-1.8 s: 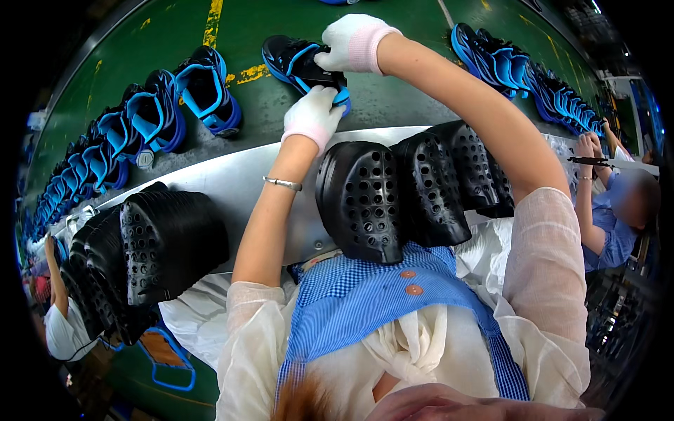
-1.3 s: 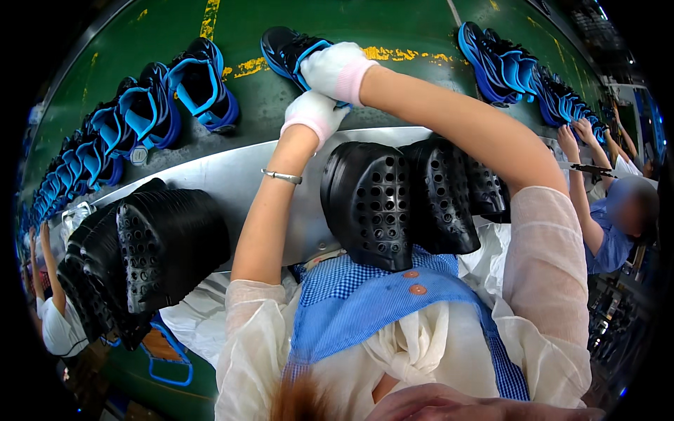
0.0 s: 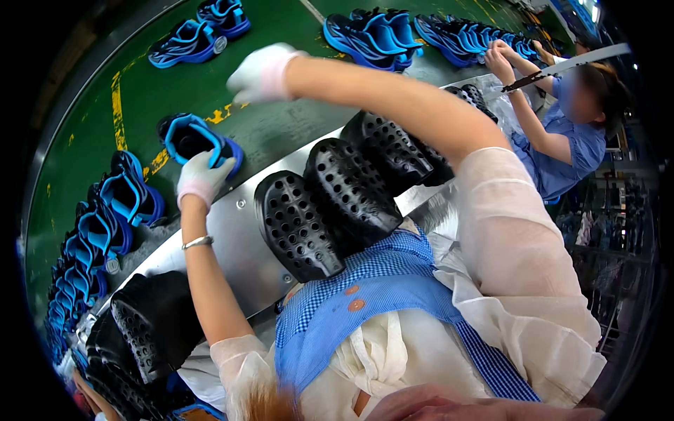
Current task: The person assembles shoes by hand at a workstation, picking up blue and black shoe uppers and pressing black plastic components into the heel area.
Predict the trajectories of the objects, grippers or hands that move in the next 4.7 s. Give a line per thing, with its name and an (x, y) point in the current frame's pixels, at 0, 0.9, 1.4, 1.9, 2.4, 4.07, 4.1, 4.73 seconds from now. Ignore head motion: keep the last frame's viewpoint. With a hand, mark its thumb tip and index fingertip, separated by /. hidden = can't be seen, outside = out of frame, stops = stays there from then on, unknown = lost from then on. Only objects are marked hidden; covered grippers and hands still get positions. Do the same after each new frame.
blue and black sneaker: (198, 145) (169, 149) (169, 150) (161, 156) stops
blue and black sneaker: (356, 44) (298, 73) (285, 104) (285, 104) (285, 104) (246, 106) (246, 105) (241, 108)
blue and black sneaker: (388, 38) (340, 70) (297, 89) stops
black perforated plastic insert: hidden hidden hidden (491, 109) (492, 119) (286, 112) (283, 108) hidden
left hand: (231, 162)/(218, 168) (197, 167)/(181, 164) (189, 167)/(174, 160) (219, 135)/(207, 121) (240, 130)/(232, 117) (283, 142)/(273, 129) (282, 139)/(274, 127) (296, 136)/(285, 134)
right hand: (242, 99)/(250, 91) (316, 67)/(329, 60) (426, 76)/(420, 70) (500, 144)/(498, 122) (514, 142)/(514, 126) (304, 103)/(318, 86) (300, 100)/(313, 84) (270, 109)/(267, 106)

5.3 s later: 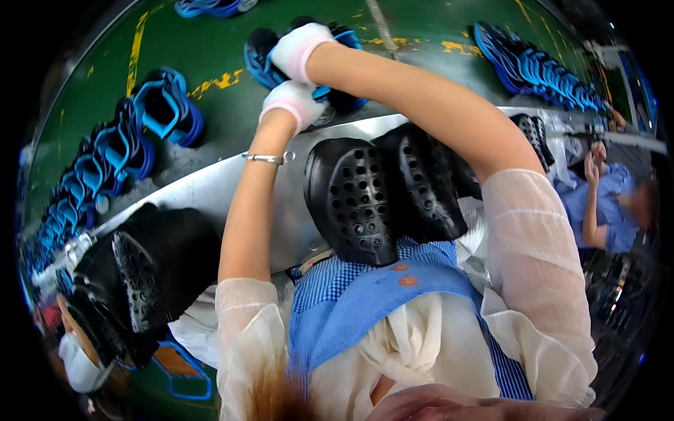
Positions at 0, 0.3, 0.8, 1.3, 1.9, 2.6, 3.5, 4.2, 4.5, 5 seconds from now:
blue and black sneaker: (271, 65) (281, 63) (277, 66) (231, 79) (238, 77) stops
blue and black sneaker: (337, 55) (337, 55) (337, 55) (337, 55) (337, 55) (337, 55) (311, 57) (298, 58) (297, 59) (310, 63)
black perforated plastic insert: hidden hidden (542, 135) (542, 137) (566, 123) (329, 70) (348, 55) hidden hidden hidden
left hand: (324, 102)/(314, 91) (312, 103)/(296, 100) (300, 99)/(281, 107) (253, 101)/(235, 110) (247, 79)/(231, 54) (330, 69)/(337, 57) (356, 88)/(347, 75) (359, 85)/(342, 86) (357, 90)/(340, 94) (331, 92)/(313, 89)
right hand: (298, 69)/(293, 63) (347, 63)/(360, 61) (548, 150)/(551, 145) (546, 162)/(551, 150) (565, 151)/(575, 137) (378, 113)/(382, 77) (354, 48)/(379, 44) (316, 63)/(317, 60) (318, 64)/(317, 59) (452, 37)/(454, 34)

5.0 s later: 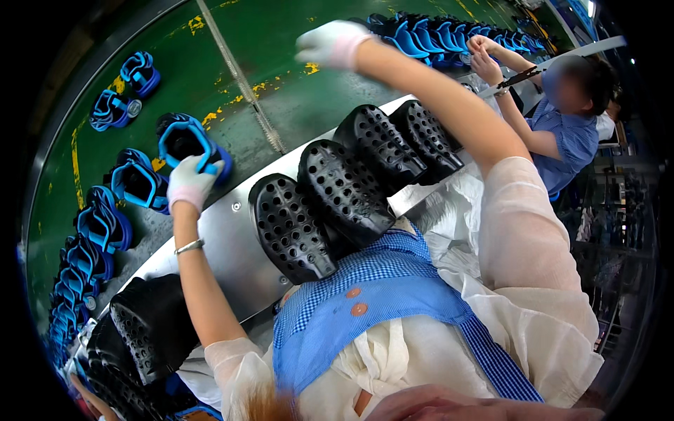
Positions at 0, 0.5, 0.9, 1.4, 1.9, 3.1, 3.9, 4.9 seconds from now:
blue and black sneaker: (193, 147) (172, 160) (172, 161) (173, 161) (166, 164) (158, 172) stops
blue and black sneaker: (392, 40) (376, 51) (335, 56) (257, 96) (250, 102) (250, 102) (250, 102) (230, 110)
blue and black sneaker: (419, 38) (402, 41) (373, 63) (301, 83) (281, 90) stops
black perforated plastic insert: hidden hidden hidden hidden hidden (475, 103) (244, 141) (236, 104)
left hand: (220, 165)/(208, 167) (201, 175)/(191, 181) (200, 173)/(187, 177) (202, 171)/(190, 177) (189, 182)/(180, 186) (221, 158)/(214, 139) (208, 124)/(221, 115) (271, 129)/(262, 121)
right hand: (301, 57)/(308, 51) (398, 48)/(406, 43) (352, 46)/(363, 45) (276, 77)/(284, 71) (453, 66)/(449, 61) (490, 129)/(492, 106) (272, 157)/(280, 128) (251, 106)/(259, 96)

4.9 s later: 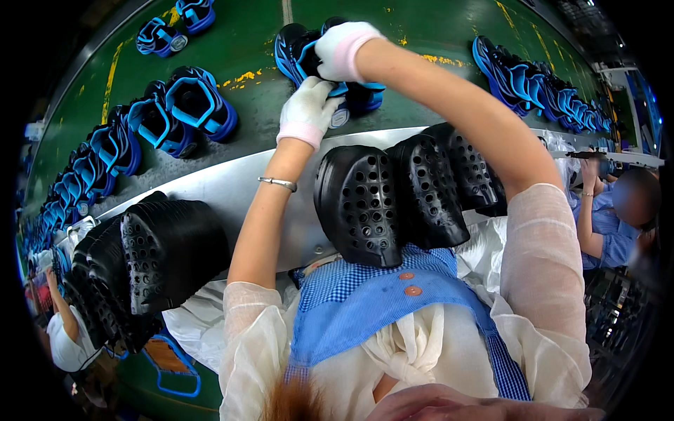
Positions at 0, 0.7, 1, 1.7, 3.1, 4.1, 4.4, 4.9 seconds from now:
blue and black sneaker: (356, 72) (356, 72) (356, 72) (356, 72) (356, 72) (356, 72) (336, 62) (351, 67)
black perforated plastic insert: hidden hidden hidden (550, 156) (537, 107) (363, 78) (402, 76) (377, 68)
left hand: (339, 99)/(332, 87) (340, 104)/(328, 101) (339, 106)/(324, 100) (326, 103)/(306, 103) (331, 78)/(329, 51) (362, 67)/(372, 68) (350, 96)/(343, 81) (389, 103)/(378, 91)
right hand: (328, 67)/(339, 61) (334, 70)/(326, 65) (319, 72)/(323, 66) (559, 169)/(561, 160) (544, 141)/(554, 117) (405, 102)/(421, 91) (434, 88)/(449, 86) (387, 64)/(408, 59)

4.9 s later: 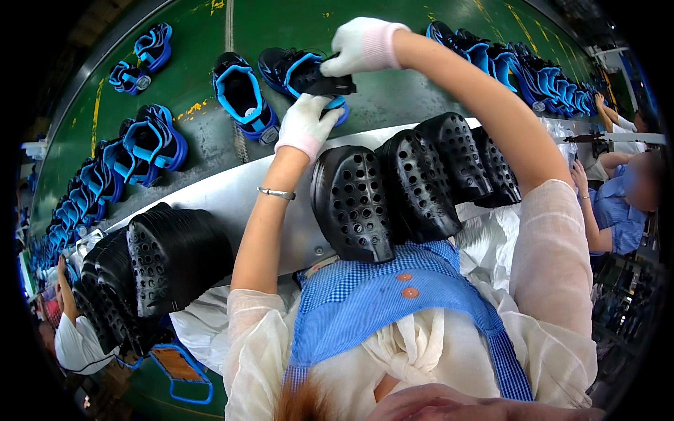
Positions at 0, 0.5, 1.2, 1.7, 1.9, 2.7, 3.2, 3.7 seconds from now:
blue and black sneaker: (300, 80) (292, 81) (287, 82) (275, 92) (273, 93) (272, 92) (261, 94) (248, 99)
blue and black sneaker: (458, 51) (458, 51) (458, 51) (456, 65) (451, 66) (393, 66) (383, 65) (383, 65)
blue and black sneaker: (493, 63) (493, 63) (493, 63) (487, 76) (482, 73) (435, 73) (414, 70) (414, 70)
left hand: (341, 111)/(331, 100) (342, 111)/(331, 106) (341, 113)/(327, 107) (299, 120)/(282, 120) (299, 120)/(283, 120) (300, 119)/(284, 120) (289, 119)/(273, 113) (273, 109)/(261, 89)
right hand: (326, 71)/(353, 61) (315, 89)/(308, 83) (312, 90)/(306, 85) (477, 56)/(486, 62) (473, 74)/(486, 74) (412, 64)/(421, 62) (545, 136)/(545, 131) (551, 182)/(554, 162)

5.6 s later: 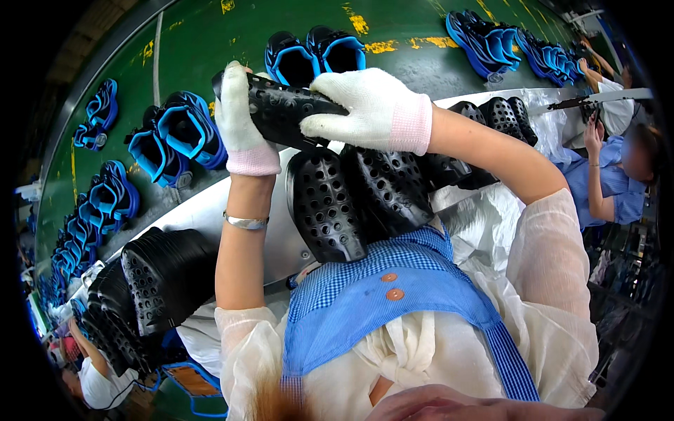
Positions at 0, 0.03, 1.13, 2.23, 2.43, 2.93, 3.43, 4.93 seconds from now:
blue and black sneaker: (292, 61) (292, 61) (284, 73) (289, 77) (273, 87) (247, 94) (247, 95) (241, 104)
blue and black sneaker: (339, 53) (339, 53) (339, 53) (339, 53) (339, 53) (339, 53) (339, 53) (314, 80)
black perforated plastic insert: hidden hidden hidden hidden (533, 125) (528, 119) (538, 121) (362, 86)
left hand: (228, 70)/(250, 70) (228, 69)/(250, 69) (330, 110)/(318, 104) (321, 106)/(308, 112) (296, 114)/(282, 120) (268, 121)/(255, 114) (262, 123)/(249, 106) (336, 113)/(332, 102)
right hand: (305, 131)/(333, 109) (305, 129)/(335, 110) (308, 84)/(308, 79) (431, 60)/(433, 53) (543, 103)/(544, 99) (530, 137)/(537, 127) (537, 138)/(546, 132) (376, 80)/(399, 79)

